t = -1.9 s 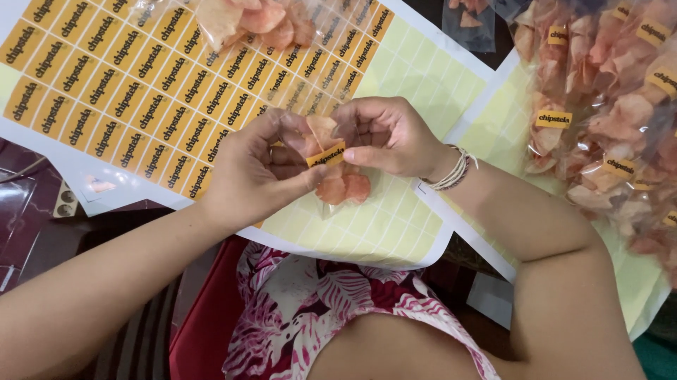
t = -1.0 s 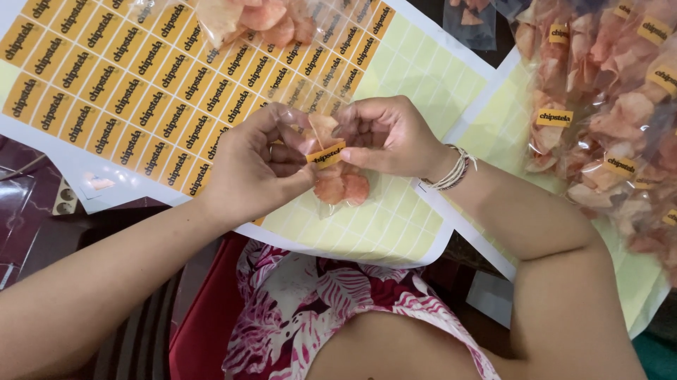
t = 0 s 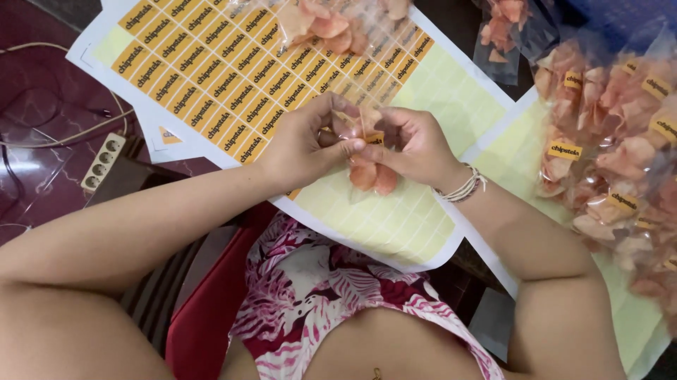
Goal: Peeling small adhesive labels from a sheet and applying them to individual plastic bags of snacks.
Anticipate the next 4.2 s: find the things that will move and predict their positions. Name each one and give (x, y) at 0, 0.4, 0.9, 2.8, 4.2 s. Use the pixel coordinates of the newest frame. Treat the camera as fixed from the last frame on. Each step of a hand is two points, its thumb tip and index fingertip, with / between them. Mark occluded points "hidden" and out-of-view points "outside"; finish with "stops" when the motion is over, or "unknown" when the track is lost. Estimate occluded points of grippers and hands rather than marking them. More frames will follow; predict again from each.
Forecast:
small clear bag of pale orange chips with yellow label: (367, 150) (377, 150) (383, 165) hidden hidden
left hand: (361, 143)/(354, 114) (361, 138)/(353, 113) (372, 163)/(364, 146) (377, 178)/(389, 145) (585, 166)/(617, 112)
right hand: (354, 152)/(362, 128) (370, 147)/(370, 130) (402, 202)/(394, 155) outside (643, 112)/outside

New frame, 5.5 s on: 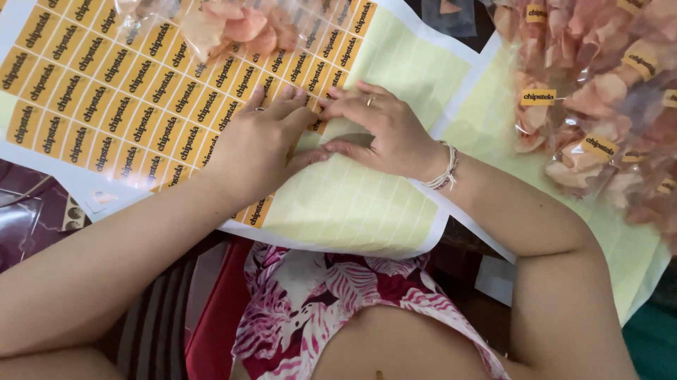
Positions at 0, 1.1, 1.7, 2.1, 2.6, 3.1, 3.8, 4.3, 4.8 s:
yellow chipstela sticker label: (318, 118) (318, 126) (316, 120) (324, 112) (325, 128) (329, 129) (330, 120) (385, 65) (390, 105)
left hand: (328, 155)/(314, 119) (321, 155)/(310, 123) (324, 155)/(311, 114) (323, 155)/(304, 113) (329, 140)/(323, 137) (317, 138)/(318, 136) (318, 135)/(319, 124) (334, 111)/(344, 95) unknown
right hand: (326, 150)/(326, 117) (316, 144)/(319, 142) (321, 128)/(325, 127) (335, 108)/(335, 112) (333, 135)/(336, 130) (331, 144)/(329, 140) (357, 108)/(355, 109) (419, 75)/(412, 72) (448, 109)/(434, 102)

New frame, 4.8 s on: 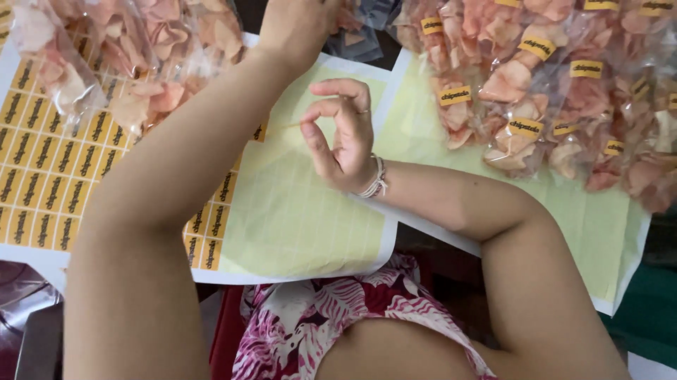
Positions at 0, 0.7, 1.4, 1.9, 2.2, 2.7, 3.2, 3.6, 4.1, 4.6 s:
yellow chipstela sticker label: (287, 126) (321, 55) (257, 125) (251, 143) (244, 148) (238, 145) (238, 143) (236, 143) (236, 144) (238, 149)
small clear bag of reddish chips: hidden (299, 17) (251, 146) (246, 150) (243, 151) (238, 149) (240, 150) (238, 149) (238, 151) (237, 156)
right hand: (312, 120)/(306, 116) (338, 60)/(333, 57) (262, 119)/(258, 123) (255, 127)/(261, 135) (248, 128)/(257, 136) (244, 129)/(253, 135) (245, 129)/(254, 136) (243, 129)/(252, 135) (241, 130)/(251, 134) (239, 140)/(250, 140)

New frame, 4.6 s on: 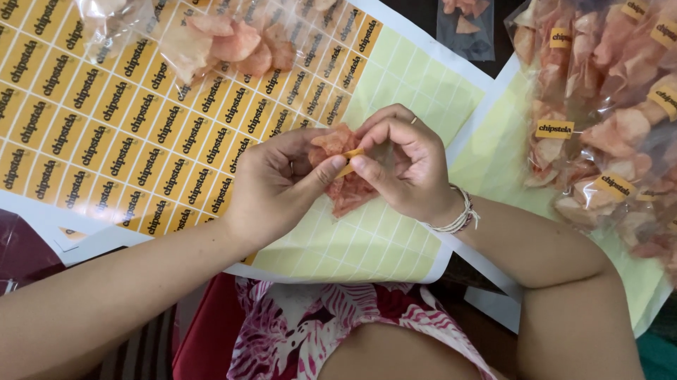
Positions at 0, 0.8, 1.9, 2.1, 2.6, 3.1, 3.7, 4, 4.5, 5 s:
left hand: (341, 164)/(344, 135) (346, 174)/(340, 133) (340, 171)/(341, 129) (348, 179)/(341, 131) (347, 177)/(337, 133) (344, 176)/(334, 134) (349, 179)/(341, 140) (351, 178)/(342, 144) (345, 174)/(335, 136) (332, 163)/(333, 133)
right hand: (355, 154)/(363, 154) (356, 150)/(364, 155) (347, 163)/(359, 147) (346, 168)/(359, 148) (350, 167)/(363, 154) (351, 164)/(362, 158) (350, 169)/(361, 161) (350, 169)/(360, 165) (352, 167)/(362, 164) (353, 164)/(363, 162)

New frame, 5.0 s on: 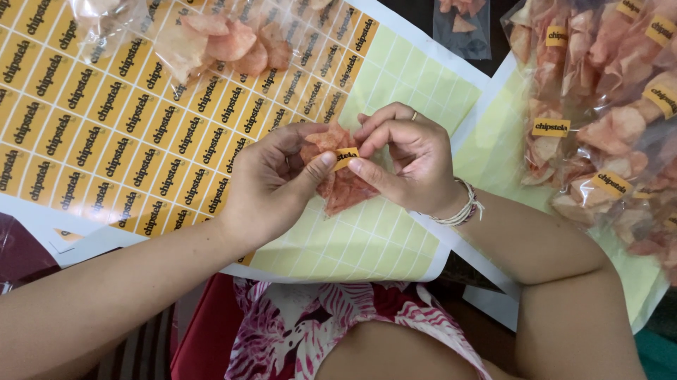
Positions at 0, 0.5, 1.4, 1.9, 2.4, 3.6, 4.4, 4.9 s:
yellow chipstela sticker label: (340, 158) (337, 161) (334, 165) (335, 168) (346, 173) (354, 180) (340, 166) (338, 162)
small clear bag of reddish chips: (336, 168) (337, 169) (340, 177) (342, 179) (342, 181) (352, 186) (344, 180) (343, 178)
left hand: (329, 160)/(330, 130) (347, 172)/(340, 136) (344, 174)/(342, 144) (341, 173)/(340, 145) (342, 171)/(343, 149) (346, 168)/(348, 151) (348, 179)/(342, 143) (346, 176)/(338, 138)
right hand: (351, 162)/(361, 159) (352, 162)/(361, 157) (348, 157)/(362, 164) (350, 158)/(364, 166) (352, 161)/(362, 167) (353, 162)/(362, 125) (347, 177)/(348, 129) (352, 171)/(347, 125)

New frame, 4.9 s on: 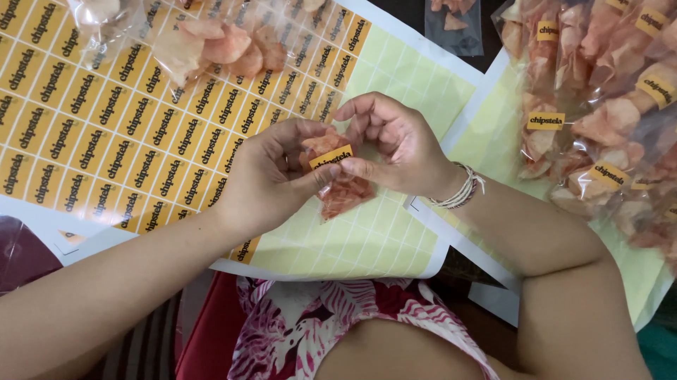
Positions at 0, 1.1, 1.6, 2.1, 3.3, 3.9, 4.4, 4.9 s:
left hand: (339, 170)/(331, 134) (333, 171)/(336, 133) (338, 168)/(337, 134) (332, 167)/(338, 129) (325, 167)/(339, 139) (334, 158)/(337, 146) (321, 151)/(331, 127) (326, 156)/(326, 115)
right hand: (344, 165)/(339, 121) (343, 158)/(342, 119) (345, 156)/(341, 120) (349, 151)/(344, 115) (343, 152)/(339, 131) (341, 152)/(338, 139) (346, 144)/(338, 129) (349, 137)/(343, 121)

